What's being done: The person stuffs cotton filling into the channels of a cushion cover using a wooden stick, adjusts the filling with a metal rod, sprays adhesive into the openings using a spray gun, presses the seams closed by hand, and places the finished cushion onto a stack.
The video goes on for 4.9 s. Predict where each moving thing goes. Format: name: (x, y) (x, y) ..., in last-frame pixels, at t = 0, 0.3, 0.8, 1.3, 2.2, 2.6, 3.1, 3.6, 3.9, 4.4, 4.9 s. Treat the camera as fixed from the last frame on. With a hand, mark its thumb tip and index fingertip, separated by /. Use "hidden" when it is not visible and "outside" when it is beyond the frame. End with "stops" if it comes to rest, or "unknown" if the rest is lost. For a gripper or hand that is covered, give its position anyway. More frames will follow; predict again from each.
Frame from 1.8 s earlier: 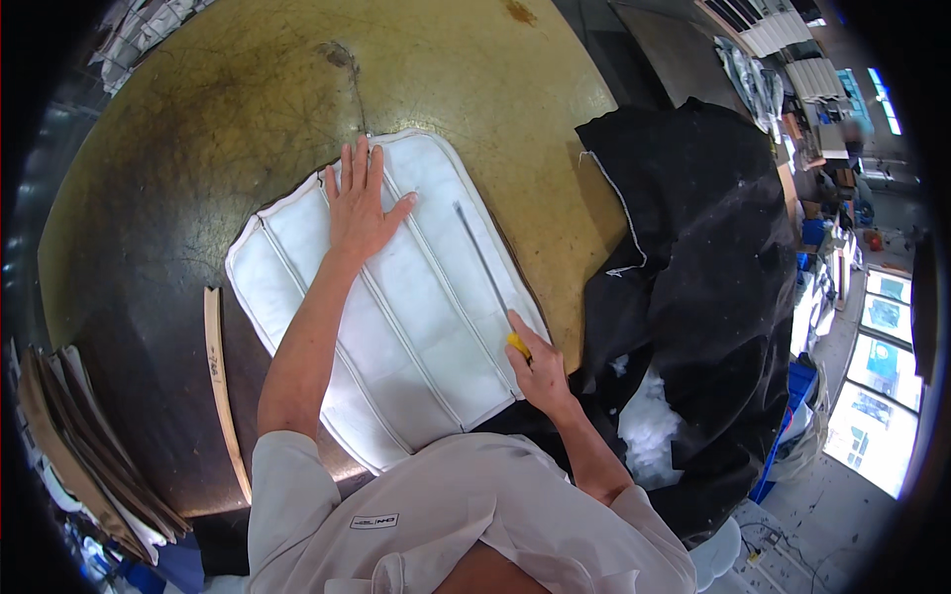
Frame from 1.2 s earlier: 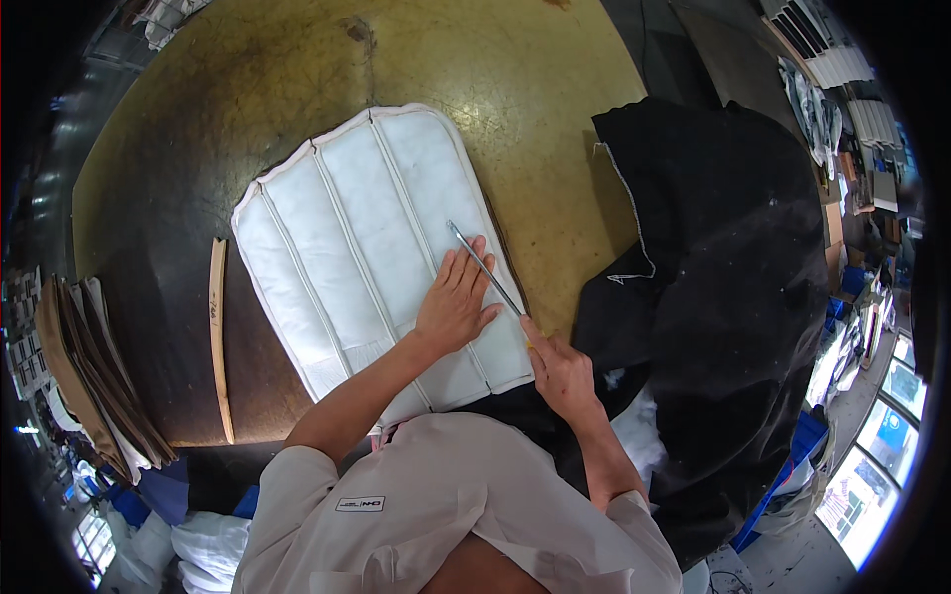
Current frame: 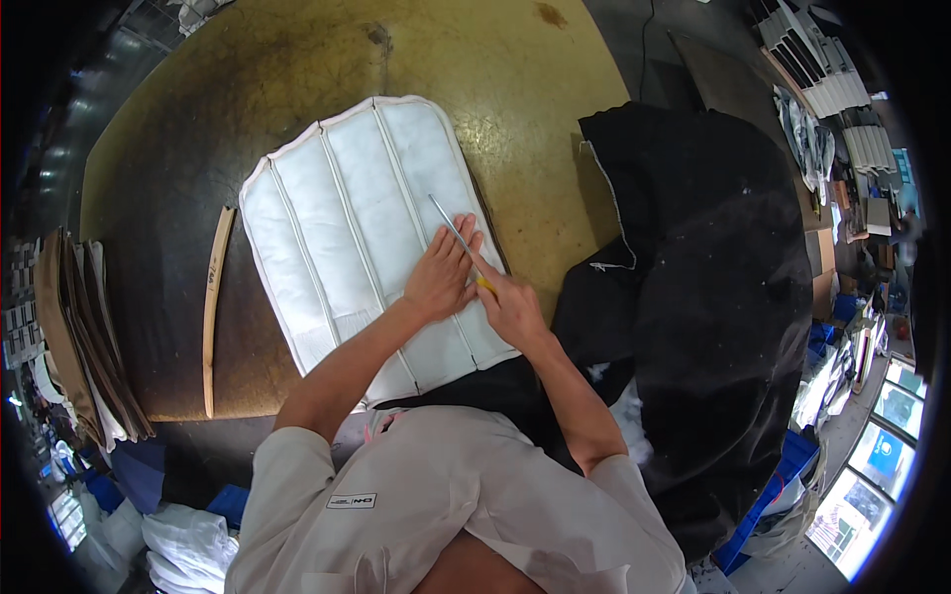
yellow-handled screwdriver (metal rod): (473, 260) (465, 250) (473, 258) (488, 302) (503, 334) (504, 339) (483, 321) (467, 308) (493, 332) (475, 281) (460, 289)
left hand: (480, 283)/(474, 232) (481, 284)/(476, 233) (456, 302)/(463, 267) (443, 296)/(453, 266) (424, 286)/(439, 269) (428, 291)/(442, 282) (410, 280)/(423, 279) (409, 276)/(423, 275) stops
right hand: (483, 294)/(475, 257) (478, 283)/(471, 244) (482, 290)/(476, 252) (507, 346)/(502, 310) (521, 376)/(516, 345) (520, 380)/(517, 350) (495, 355)/(491, 324) (483, 348)/(479, 316) (500, 370)/(501, 339) (478, 314)/(476, 280) (469, 325)/(469, 289)

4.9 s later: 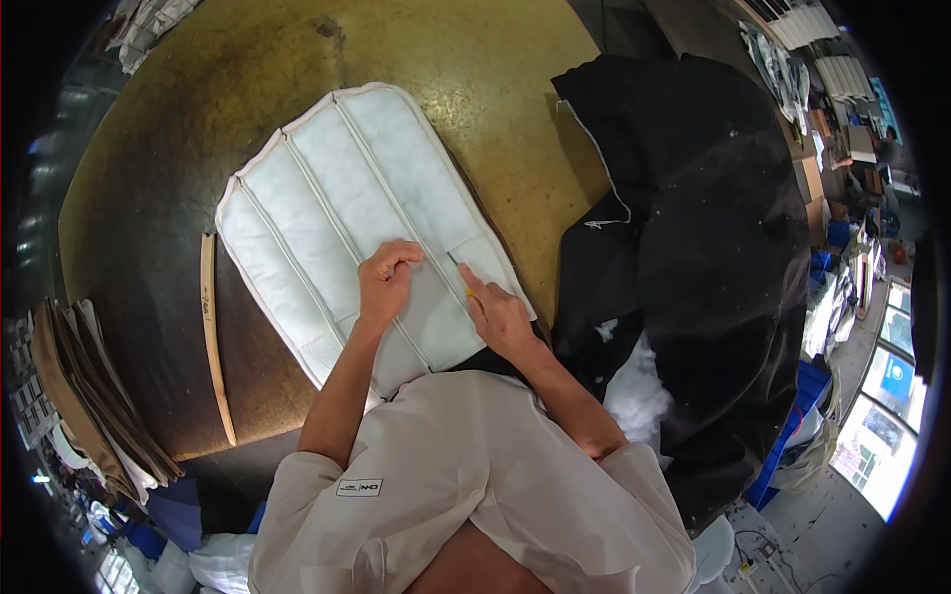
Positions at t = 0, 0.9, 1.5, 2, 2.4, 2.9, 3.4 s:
yellow-handled screwdriver (metal rod): (459, 270) (472, 288) (496, 299) (488, 280) (502, 297) (556, 281) (549, 224)
left hand: (399, 262)/(416, 257) (417, 188)/(407, 150) (425, 199)/(405, 151) (428, 222)/(407, 152) (427, 211)/(407, 152) (315, 283)/(298, 256) (379, 346)/(370, 326)
right hand: (473, 303)/(467, 268) (491, 326)/(479, 294) (508, 336)/(501, 304) (495, 318)/(493, 285) (506, 329)/(505, 298) (560, 315)/(567, 284) (427, 336)/(415, 296)

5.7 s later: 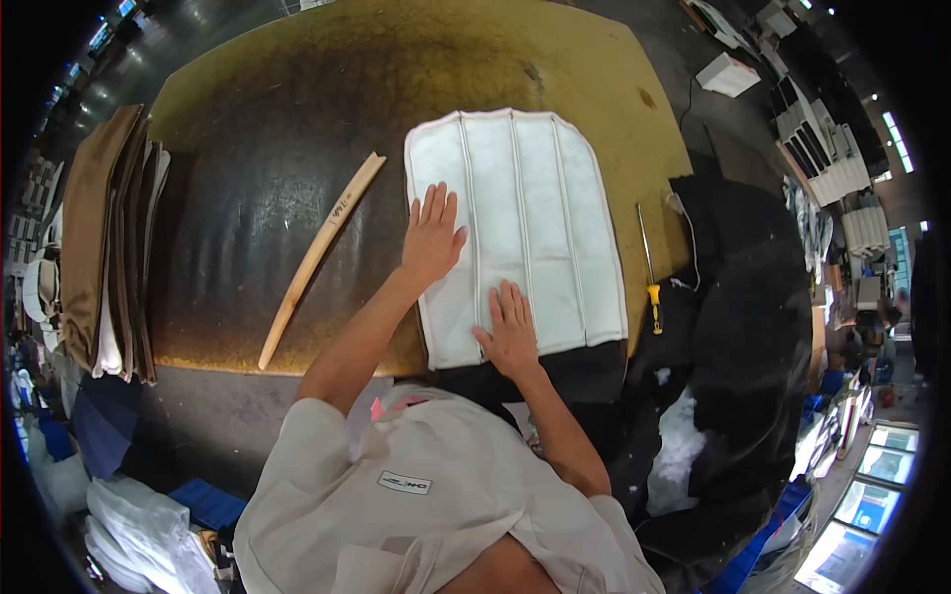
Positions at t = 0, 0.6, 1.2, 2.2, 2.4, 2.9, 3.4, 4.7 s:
white channelled cushion cover: (514, 238) (514, 217) (526, 215) (516, 252) stops
left hand: (460, 242)/(451, 208) (496, 153)/(474, 125) (523, 193)/(515, 150) (454, 239)/(456, 203) (436, 261)/(437, 227) (409, 244)/(414, 214) (387, 233)/(390, 203) (473, 353)/(481, 336)
right hand: (473, 330)/(492, 290) (474, 318)/(499, 282) (479, 321)/(504, 282) (446, 315)/(473, 289) (452, 431)/(454, 425) (502, 435)/(510, 429) (514, 446)/(522, 443) (520, 437)/(552, 407)

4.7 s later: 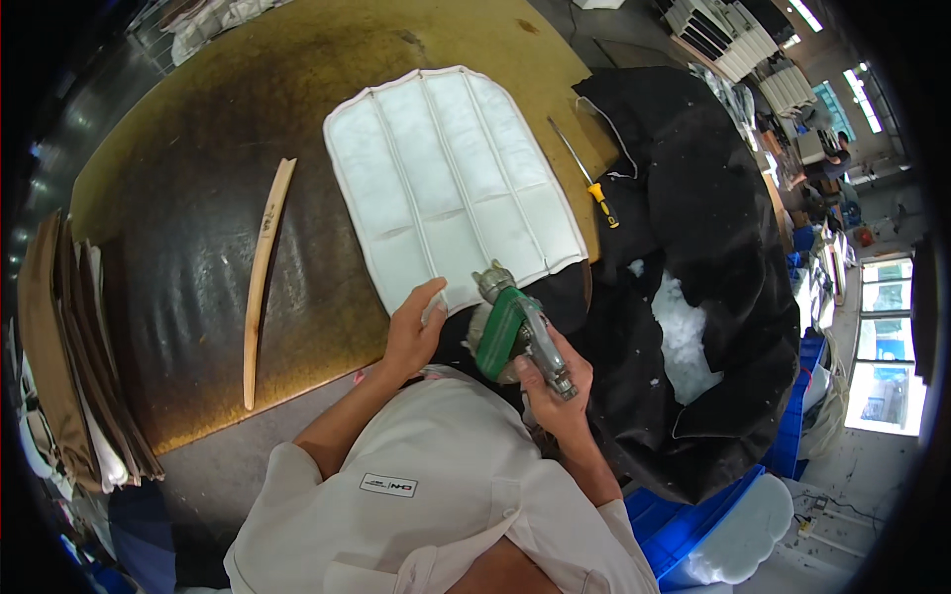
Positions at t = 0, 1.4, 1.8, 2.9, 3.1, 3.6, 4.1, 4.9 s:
metal spray gun with green strap: (516, 330) (631, 244) (622, 253) (595, 256) (592, 255) (594, 249) (570, 257) (564, 256)
white channelled cushion cover: (450, 186) (450, 186) (450, 186) (470, 182) (469, 183) (470, 182) (465, 181) (460, 186)
left hand: (442, 304)/(444, 286) (560, 248)/(568, 276) (550, 223)/(552, 198) (506, 186)/(507, 182) (505, 185)/(505, 181) (502, 184)/(503, 176) (464, 202)/(468, 195) (460, 199)/(463, 190)
right hand: (519, 360)/(538, 317) (641, 276)/(651, 226) (627, 281)/(638, 238) (600, 289)/(604, 232) (597, 289)/(600, 231) (601, 286)/(605, 228) (564, 296)/(562, 230) (564, 294)/(563, 228)

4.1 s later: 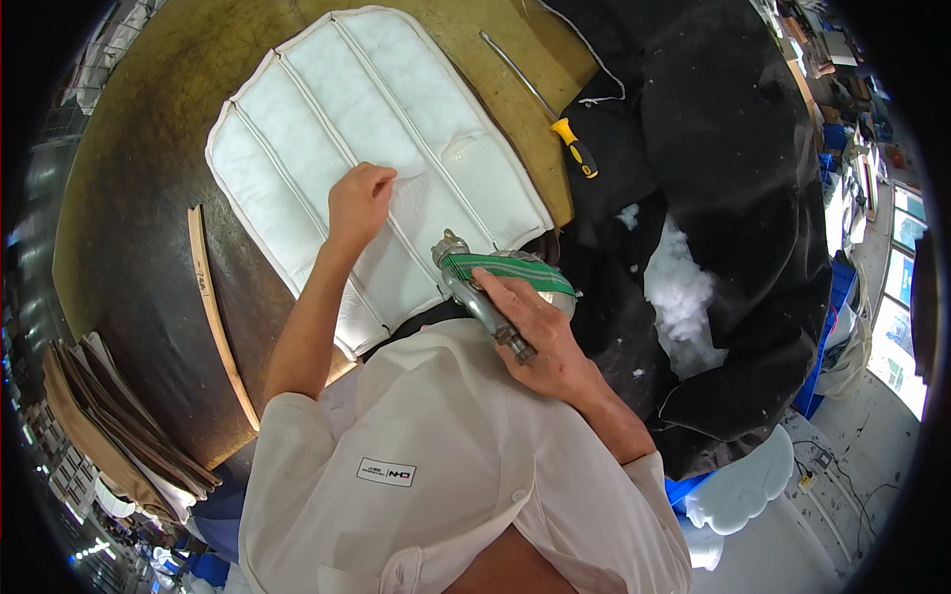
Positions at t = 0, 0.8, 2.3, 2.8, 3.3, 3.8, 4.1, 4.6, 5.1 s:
metal spray gun with green strap: (498, 293) (486, 298) (368, 376) (340, 396) (326, 400) (322, 406) (329, 418) (473, 400) (526, 306)
white channelled cushion cover: (374, 166) (369, 176) (373, 185) (360, 196) (368, 191) (371, 190) (373, 187) (412, 165) (412, 165)
left hand: (386, 184)/(390, 173) (379, 184)/(381, 169) (344, 212)/(350, 199) (304, 260)/(306, 243) (299, 247)/(306, 237) (299, 246)/(305, 236) (299, 246)/(303, 237) (358, 302)/(358, 284) (338, 323)/(332, 298)
right hand: (497, 337)/(478, 268) (498, 333)/(479, 264) (411, 387)/(383, 330) (387, 411)/(348, 360) (373, 421)/(328, 368) (370, 414)/(329, 368) (371, 414)/(336, 373) (484, 400)/(467, 378) (518, 316)/(514, 303)

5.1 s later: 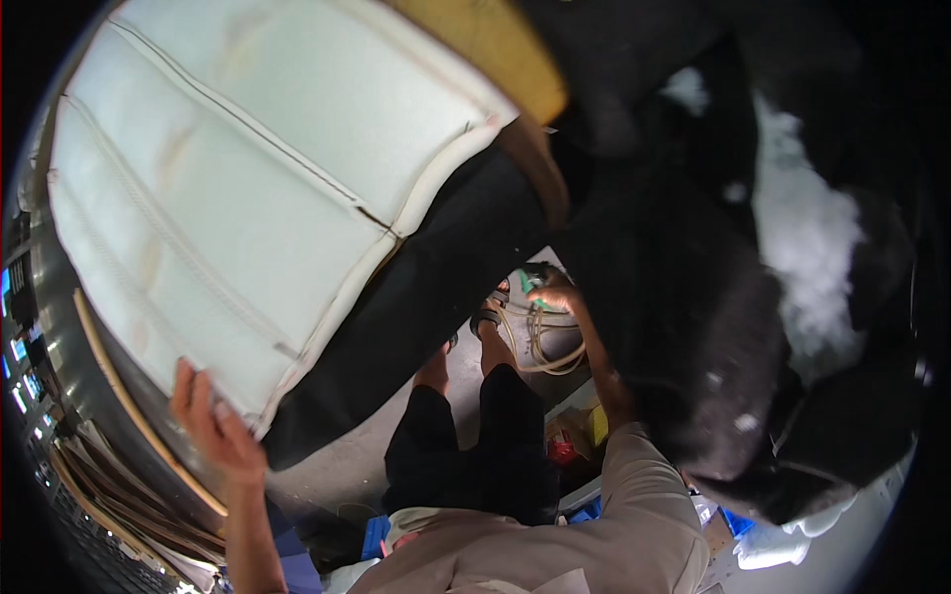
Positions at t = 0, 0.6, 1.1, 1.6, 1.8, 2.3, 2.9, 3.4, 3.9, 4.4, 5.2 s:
metal spray gun with green strap: (541, 284) hidden hidden hidden hidden hidden (475, 512) hidden hidden hidden hidden
white channelled cushion cover: (238, 186) (238, 186) (238, 186) (238, 186) (238, 186) (238, 186) (238, 186) (227, 153) (235, 151) (231, 151) (241, 148)
left hand: (212, 412)/(193, 376) (212, 439)/(177, 409) (214, 403)/(185, 370) (211, 393)/(186, 357) (208, 385)/(185, 347) (224, 404)/(206, 379) (245, 383)/(218, 362) (155, 356)/(131, 353) (164, 344)/(148, 331) (153, 339)/(152, 324) (152, 338)/(157, 320)
right hand: (535, 298)/(527, 280) (609, 114)/(606, 99) (605, 205)/(617, 185) (542, 313)/(562, 298) (528, 336)/(550, 324) (491, 338)/(502, 320) (206, 356)/(167, 313) (172, 311)/(157, 308) (166, 304)/(161, 302) (160, 318)/(153, 312) (175, 317)/(170, 317)

